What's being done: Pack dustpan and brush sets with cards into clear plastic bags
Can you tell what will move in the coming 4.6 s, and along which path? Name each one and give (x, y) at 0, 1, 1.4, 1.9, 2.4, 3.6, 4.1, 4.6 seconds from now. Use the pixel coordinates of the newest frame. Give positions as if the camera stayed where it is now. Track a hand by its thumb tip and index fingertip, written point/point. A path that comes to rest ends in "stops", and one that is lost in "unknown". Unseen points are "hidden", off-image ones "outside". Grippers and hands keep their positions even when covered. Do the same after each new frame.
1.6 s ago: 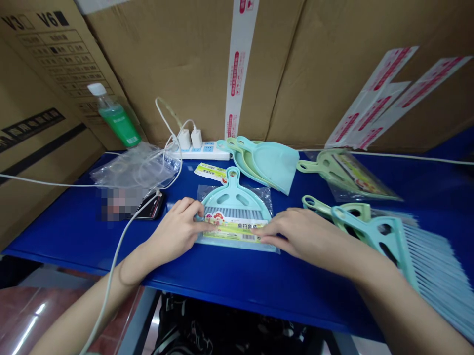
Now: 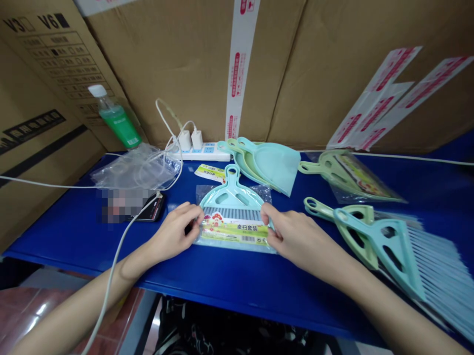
bagged blue dustpan and brush set: (234, 213) (233, 212) (234, 217) (230, 222) (253, 229) hidden (345, 167) (349, 168)
left hand: (195, 221)/(197, 231) (205, 229)/(229, 232) (194, 227)/(213, 232) (206, 235)/(198, 242) (222, 279)/(227, 267) (220, 253)/(232, 257) (219, 245)/(232, 244) (253, 207)/(265, 190)
right hand: (275, 229)/(263, 227) (256, 234)/(231, 234) (281, 234)/(261, 243) (262, 230)/(263, 229) (262, 247)/(270, 212) unknown

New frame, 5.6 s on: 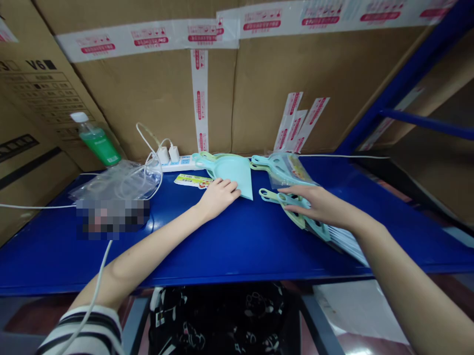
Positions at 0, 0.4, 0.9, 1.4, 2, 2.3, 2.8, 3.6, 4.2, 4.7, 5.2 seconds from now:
light blue dustpan: (233, 173) (223, 183) (220, 186) (225, 193) (213, 227) (217, 233) (214, 236) (214, 236) (215, 236) (217, 232) (217, 229)
light blue hand brush: (326, 226) (326, 226) (326, 226) (325, 224) (248, 200) (229, 211) (218, 231) (218, 234) (218, 233) stops
left hand: (234, 191)/(233, 194) (226, 203)/(226, 206) (225, 209)/(224, 212) (229, 219)/(227, 222) (223, 251)/(223, 254) (229, 262)/(224, 258) (183, 204)/(185, 215) (188, 211)/(193, 219) (190, 214)/(194, 217) (189, 212)/(193, 218) (187, 212)/(190, 219)
right hand: (281, 203)/(270, 193) (277, 180)/(268, 169) (272, 183)/(265, 174) (278, 200)/(274, 196) (202, 215)/(197, 205) (185, 219)/(184, 214) (195, 234)/(187, 209) (194, 238)/(181, 211) (194, 237)/(182, 211) (202, 231)/(193, 200) (211, 226)/(203, 196)

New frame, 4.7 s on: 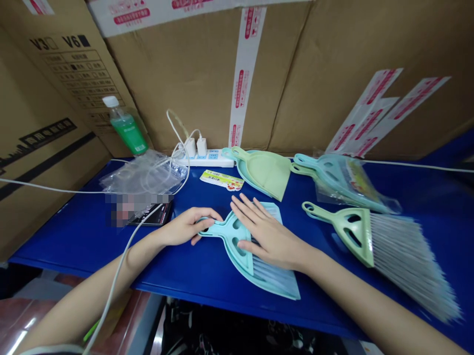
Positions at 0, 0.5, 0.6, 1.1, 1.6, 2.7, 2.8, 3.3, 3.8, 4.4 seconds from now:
left hand: (219, 221)/(222, 225) (217, 220)/(218, 226) (217, 220)/(217, 226) (215, 220)/(214, 226) (215, 224)/(217, 229) (212, 221)/(215, 228) stops
right hand: (233, 245)/(224, 205) (243, 238)/(234, 201) (245, 236)/(237, 200) (253, 215)/(246, 209) (247, 209)/(246, 214) (261, 203)/(263, 211) (265, 204)/(263, 211) (274, 205)/(269, 212) (274, 205)/(269, 213) (268, 196)/(257, 194)

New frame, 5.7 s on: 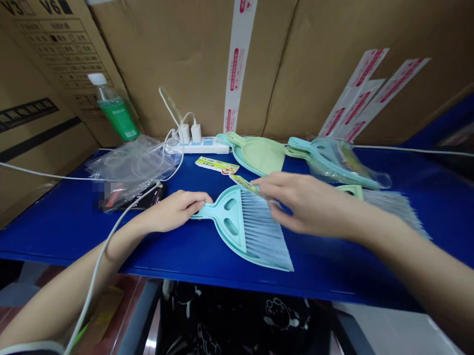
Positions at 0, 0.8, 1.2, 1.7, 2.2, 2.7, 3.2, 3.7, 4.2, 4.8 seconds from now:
light blue dustpan: (248, 228) (250, 224) (251, 224) (250, 224) (250, 226) (250, 227) (250, 228) (250, 227) (256, 228) (263, 227)
light blue hand brush: (244, 221) (243, 218) (244, 219) (244, 218) (244, 220) (244, 220) (245, 221) (244, 221) (249, 222) (256, 220)
yellow-green product card: hidden (259, 217) (264, 224) (263, 225) (263, 225) (265, 226) (268, 226) (268, 226) (268, 226) (278, 226)
left hand: (208, 203)/(212, 212) (209, 200)/(214, 210) (210, 202)/(215, 209) (210, 202)/(215, 210) (211, 202)/(215, 210) (210, 201)/(215, 210) (200, 189)/(202, 194) (167, 181)/(169, 183) (176, 175)/(178, 174) (164, 174)/(164, 180)

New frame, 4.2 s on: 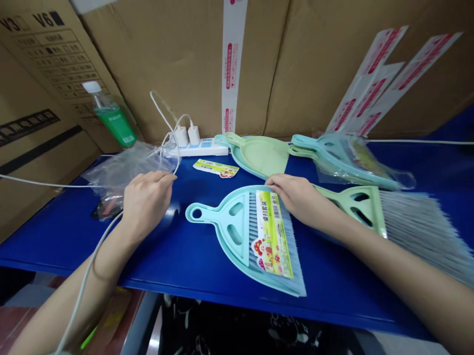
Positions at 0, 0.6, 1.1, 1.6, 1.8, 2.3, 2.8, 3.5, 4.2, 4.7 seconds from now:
light blue dustpan: (255, 237) (262, 235) (263, 238) (277, 230) (285, 217) (287, 222) (299, 237) (303, 239) stops
light blue hand brush: (248, 230) (255, 228) (256, 230) (269, 219) (278, 207) (280, 211) (289, 225) stops
yellow-green product card: (273, 235) (280, 235) (282, 237) (300, 230) (307, 217) (311, 222) (320, 236) (320, 238) (320, 239) (316, 238)
clear plastic bag: (127, 169) (128, 168) (129, 168) (151, 165) (172, 177) (208, 223) (202, 215) (203, 213) stops
left hand: (168, 181)/(173, 180) (157, 181)/(159, 186) (158, 180)/(162, 185) (174, 188)/(185, 183) (191, 212)/(201, 210) (208, 246)/(219, 250) (214, 231)/(213, 228) (222, 232)/(218, 221) (219, 226)/(219, 226) (208, 216)/(215, 212)
right hand: (270, 184)/(264, 196) (274, 193)/(273, 200) (272, 196)/(272, 202) (287, 183)/(290, 191) (302, 167)/(297, 178) (301, 173)/(301, 183) (304, 187)/(303, 199) (318, 190)/(308, 201) (316, 191)/(307, 202) (312, 191)/(306, 202)

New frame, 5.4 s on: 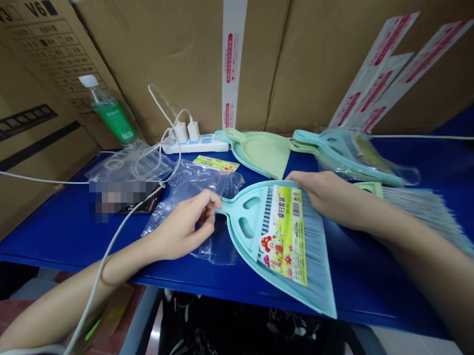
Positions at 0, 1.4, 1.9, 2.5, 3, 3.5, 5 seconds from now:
light blue dustpan: (274, 238) (273, 237) (266, 242) (259, 241) (247, 233) (242, 221) (235, 216)
light blue hand brush: (264, 227) (262, 228) (256, 230) (250, 231) (239, 224) (235, 215) (227, 209)
yellow-green product card: (285, 235) (282, 236) (276, 239) (269, 238) (257, 231) (256, 219) (252, 211)
clear plastic bag: (199, 207) (211, 227) (212, 225) (211, 227) (207, 224) (211, 218) (226, 219)
left hand: (210, 218)/(217, 214) (181, 198)/(190, 197) (192, 195)/(198, 193) (197, 200)/(198, 192) (190, 198)/(190, 189) (184, 195)/(186, 188) (179, 190)/(182, 193)
right hand: (304, 193)/(294, 199) (300, 191)/(291, 198) (289, 186)/(279, 193) (281, 186)/(275, 194) (269, 183)/(269, 197) (264, 196)/(250, 174) (262, 208)/(261, 167)

